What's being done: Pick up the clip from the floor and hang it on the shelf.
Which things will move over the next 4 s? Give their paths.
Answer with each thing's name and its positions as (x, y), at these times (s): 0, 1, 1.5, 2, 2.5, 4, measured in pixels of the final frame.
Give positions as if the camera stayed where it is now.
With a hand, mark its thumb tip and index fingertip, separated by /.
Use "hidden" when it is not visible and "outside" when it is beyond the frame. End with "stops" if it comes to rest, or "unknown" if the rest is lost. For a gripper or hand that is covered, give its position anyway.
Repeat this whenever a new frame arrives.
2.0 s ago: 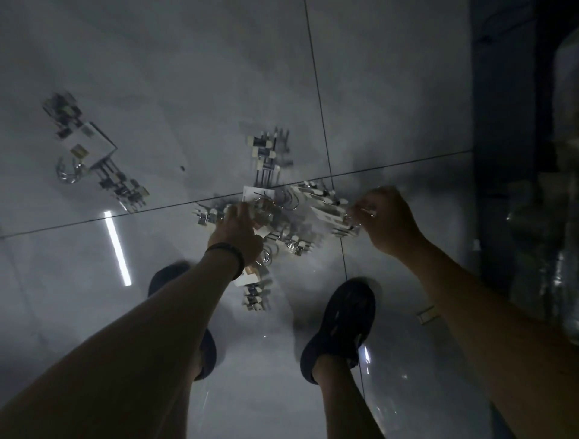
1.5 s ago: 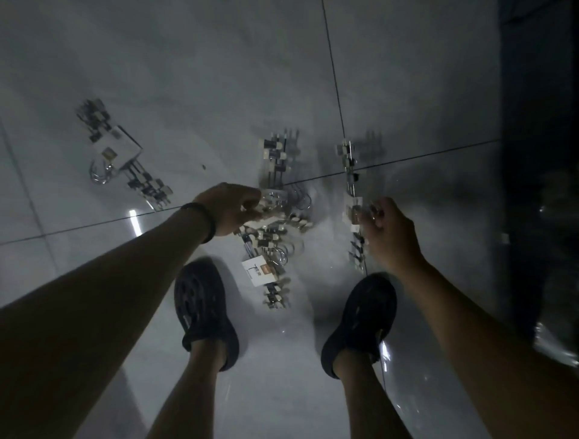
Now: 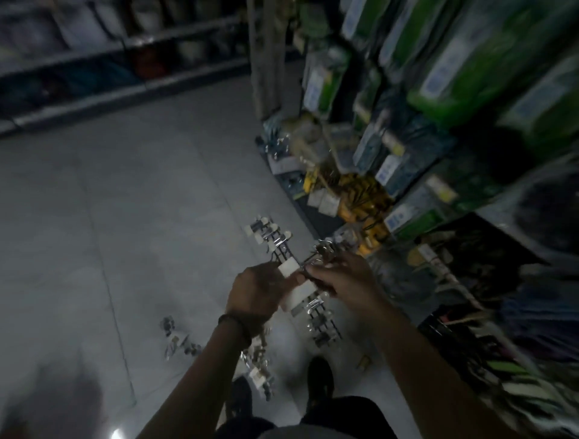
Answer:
metal clip hanger pack with white label: (303, 290) outside outside outside outside outside
metal clip hanger pack with white label: (291, 273) outside (538, 221) (559, 154) outside outside
left hand: (303, 267)/(281, 292) outside outside outside outside outside
right hand: (309, 270)/(315, 270) outside outside outside outside outside

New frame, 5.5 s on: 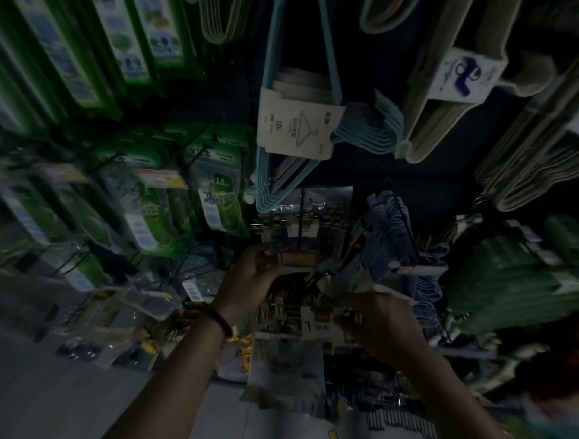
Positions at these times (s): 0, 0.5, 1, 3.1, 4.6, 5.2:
metal clip hanger pack with white label: (319, 324) (311, 298) (304, 258) hidden hidden hidden
left hand: (287, 260)/(283, 245) (293, 240)/(289, 238) (293, 235)/(289, 235) outside outside outside
right hand: (337, 317)/(331, 298) (327, 297)/(312, 287) (323, 263)/(311, 251) outside outside outside

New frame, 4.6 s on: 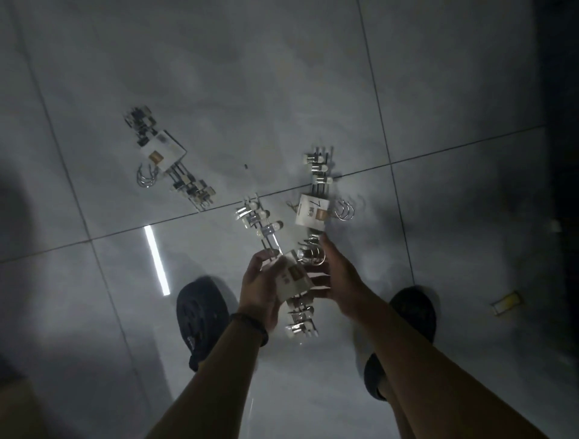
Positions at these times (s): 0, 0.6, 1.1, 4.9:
metal clip hanger pack with white label: (291, 276) (375, 232) (405, 226) hidden
metal clip hanger pack with white label: (312, 211) (322, 202) (305, 214) hidden
left hand: (286, 262)/(284, 256) (337, 226)/(341, 207) (319, 223)/(316, 206) unknown
right hand: (324, 235)/(300, 257) (383, 243)/(381, 232) (411, 243)/(410, 233) unknown

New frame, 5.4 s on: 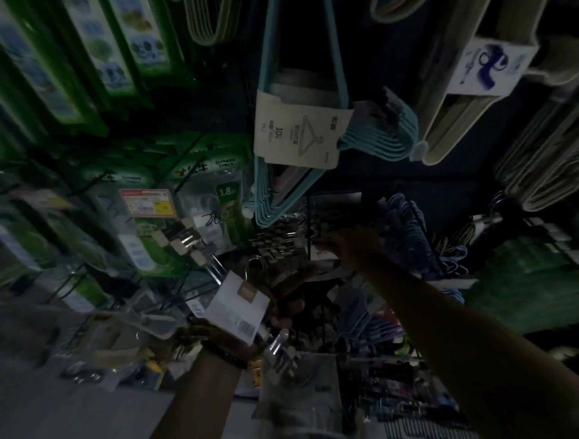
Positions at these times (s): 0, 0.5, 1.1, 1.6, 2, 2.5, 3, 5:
metal clip hanger pack with white label: hidden (282, 336) (304, 327) (330, 331) (329, 342) (306, 292) (303, 280) hidden

